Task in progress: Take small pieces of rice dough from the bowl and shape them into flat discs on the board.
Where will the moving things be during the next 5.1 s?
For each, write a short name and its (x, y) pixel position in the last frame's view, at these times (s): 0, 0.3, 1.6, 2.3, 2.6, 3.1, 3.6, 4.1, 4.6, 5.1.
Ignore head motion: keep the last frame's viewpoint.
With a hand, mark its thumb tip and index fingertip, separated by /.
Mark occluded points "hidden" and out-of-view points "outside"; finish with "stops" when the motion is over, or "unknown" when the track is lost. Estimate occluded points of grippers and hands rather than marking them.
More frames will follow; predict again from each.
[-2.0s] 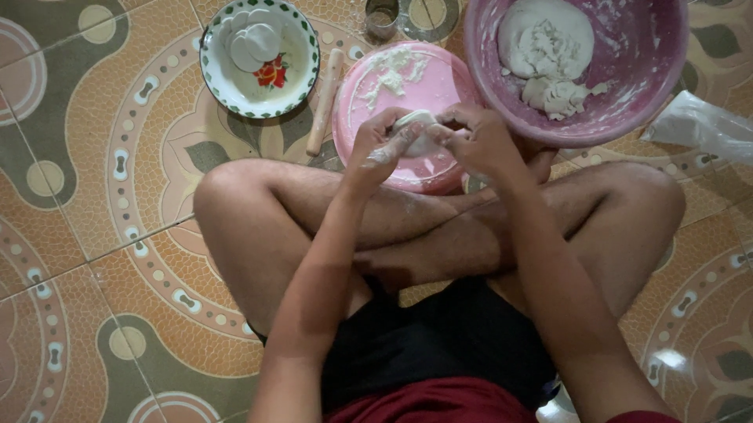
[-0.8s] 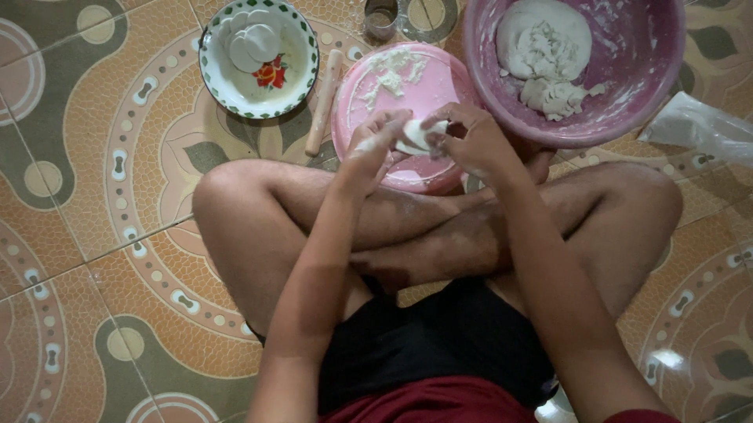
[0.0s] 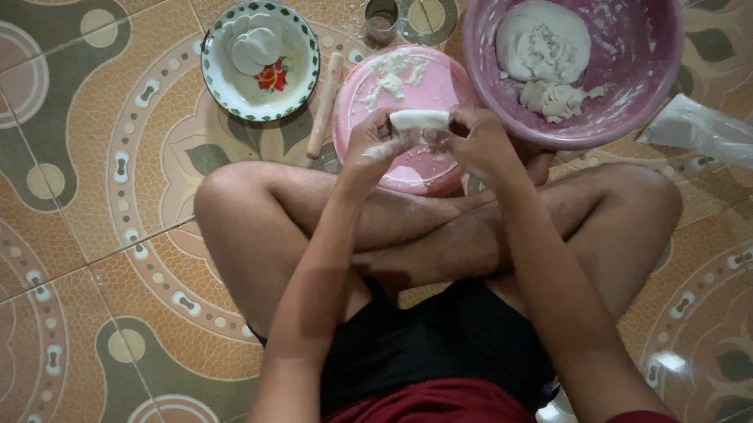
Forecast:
left hand: (424, 136)/(409, 109) (417, 127)/(410, 119) (414, 133)/(411, 122) (419, 124)/(413, 108) (416, 121)/(413, 115) (413, 125)/(404, 121) (414, 122)/(410, 118) (413, 121)/(410, 114) (412, 121)/(410, 111) (417, 128)/(416, 121)
right hand: (429, 133)/(432, 131) (429, 125)/(430, 125) (436, 125)/(435, 118) (437, 123)/(441, 97) (425, 125)/(429, 116) (413, 128)/(417, 122) (431, 133)/(431, 124) (417, 140)/(417, 123) (423, 140)/(424, 123) (430, 130)/(434, 119)

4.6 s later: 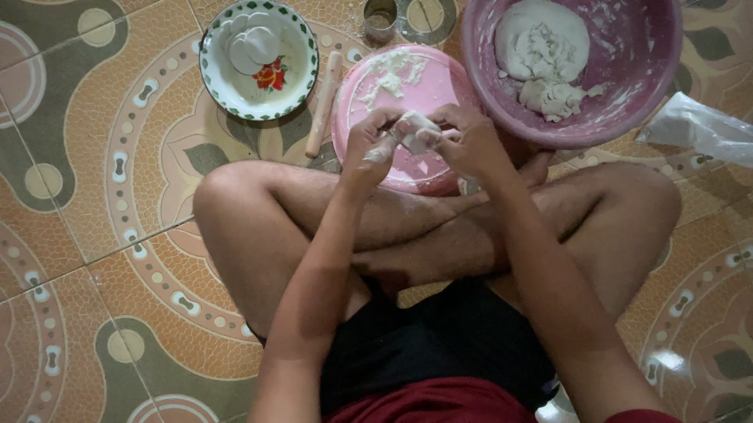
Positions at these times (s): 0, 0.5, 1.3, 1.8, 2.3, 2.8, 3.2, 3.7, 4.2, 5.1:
piece of white rice dough: (416, 130) (420, 130) (420, 133) (421, 130) (421, 128) (423, 115) (419, 124) stops
left hand: (411, 121)/(410, 111) (417, 128)/(416, 121) (421, 124)/(419, 117) (422, 135)/(414, 132) (427, 139)/(416, 131) (426, 127)/(416, 106) (420, 126)/(416, 115) (409, 120)/(409, 119) stops
right hand: (423, 140)/(424, 123) (429, 130)/(433, 119) (431, 129)/(431, 123) (436, 127)/(431, 120) (436, 135)/(435, 126) (435, 120)/(432, 116) (437, 125)/(431, 119) (440, 131)/(438, 121) (434, 131)/(430, 115) (438, 113)/(434, 116)

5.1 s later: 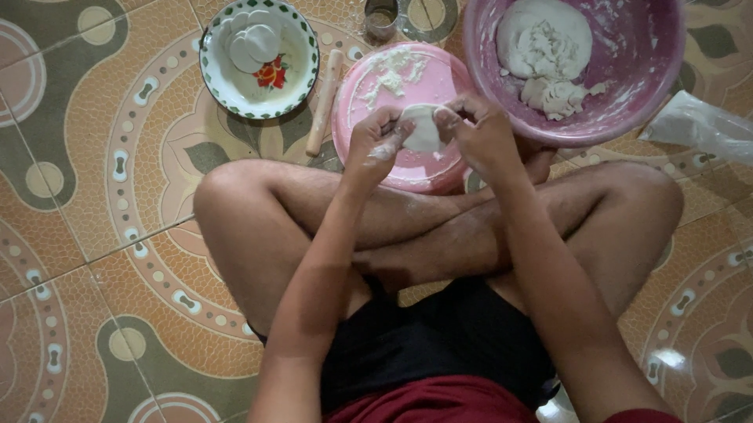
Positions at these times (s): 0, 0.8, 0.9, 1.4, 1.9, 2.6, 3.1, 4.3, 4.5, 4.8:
left hand: (412, 123)/(409, 117) (423, 126)/(418, 111) (430, 134)/(416, 105) (413, 126)/(411, 120) (422, 134)/(415, 122) (429, 137)/(424, 118) (417, 126)/(407, 114) (417, 124)/(411, 109) (410, 128)/(408, 115) (410, 118)/(412, 110)
right hand: (439, 113)/(435, 115) (434, 121)/(430, 113) (436, 111)/(436, 109) (436, 124)/(440, 117) (438, 111)/(435, 107) (440, 113)/(435, 109) (440, 123)/(432, 119) (441, 126)/(440, 125) (431, 126)/(432, 125) (427, 126)/(427, 117)

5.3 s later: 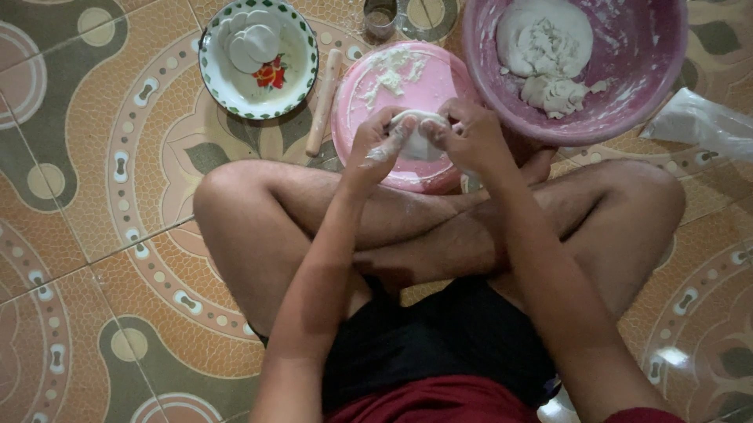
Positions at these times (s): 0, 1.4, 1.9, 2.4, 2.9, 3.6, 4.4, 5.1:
piece of white rice dough: (419, 132) (419, 116) (414, 118) (422, 121) (418, 118) (420, 121) (416, 124) (420, 129)
left hand: (414, 118)/(417, 112) (424, 131)/(409, 106) (416, 120)/(402, 109) (423, 128)/(414, 113) (425, 137)/(414, 108) (428, 137)/(420, 117) (410, 127)/(414, 114) (415, 125)/(418, 116)
right hand: (427, 126)/(433, 126) (435, 124)/(432, 110) (439, 129)/(443, 132) (439, 111)/(437, 132) (425, 129)/(431, 126) (435, 126)/(439, 123) (426, 129)/(432, 120) (431, 127)/(430, 121)

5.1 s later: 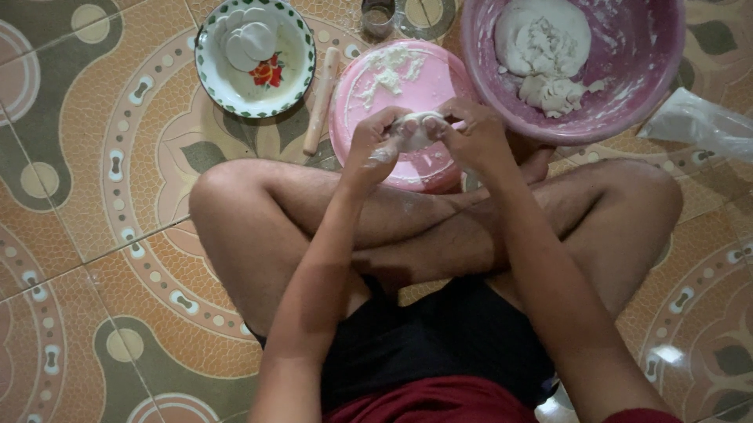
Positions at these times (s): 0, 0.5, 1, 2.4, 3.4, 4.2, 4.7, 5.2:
piece of white rice dough: (419, 128) (419, 127) (416, 128) (412, 122) (418, 111) (415, 110) (413, 115) (411, 122)
left hand: (415, 124)/(417, 115) (415, 119)/(415, 113) (416, 119)/(415, 112) (416, 125)/(402, 108) (425, 125)/(410, 102) (413, 114)/(408, 103) (422, 121)/(415, 112) (417, 128)/(416, 119)

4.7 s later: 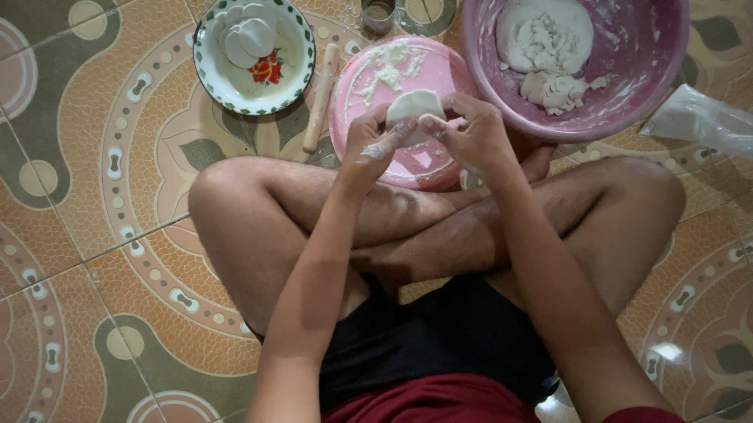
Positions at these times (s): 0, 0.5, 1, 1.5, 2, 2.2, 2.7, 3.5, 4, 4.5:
piece of white rice dough: (414, 113) (412, 120) (417, 122) (418, 132) (416, 132) (413, 139) (429, 136) (421, 126) (414, 130) (421, 130)
left hand: (423, 119)/(416, 109) (418, 126)/(417, 117) (425, 120)/(420, 117) (414, 114)/(409, 117) (360, 90)/(405, 96) (375, 96)/(423, 109) (418, 142)/(424, 121) (405, 122)/(400, 107) (399, 111)/(395, 111) (409, 119)/(400, 97)
right hand: (420, 119)/(427, 114) (431, 117)/(429, 119) (427, 118)/(437, 118) (425, 127)/(436, 123) (435, 122)/(443, 119) (429, 126)/(436, 121) (440, 120)/(441, 113) (453, 122)/(450, 105) (436, 127)/(439, 129) (433, 138)/(429, 133)

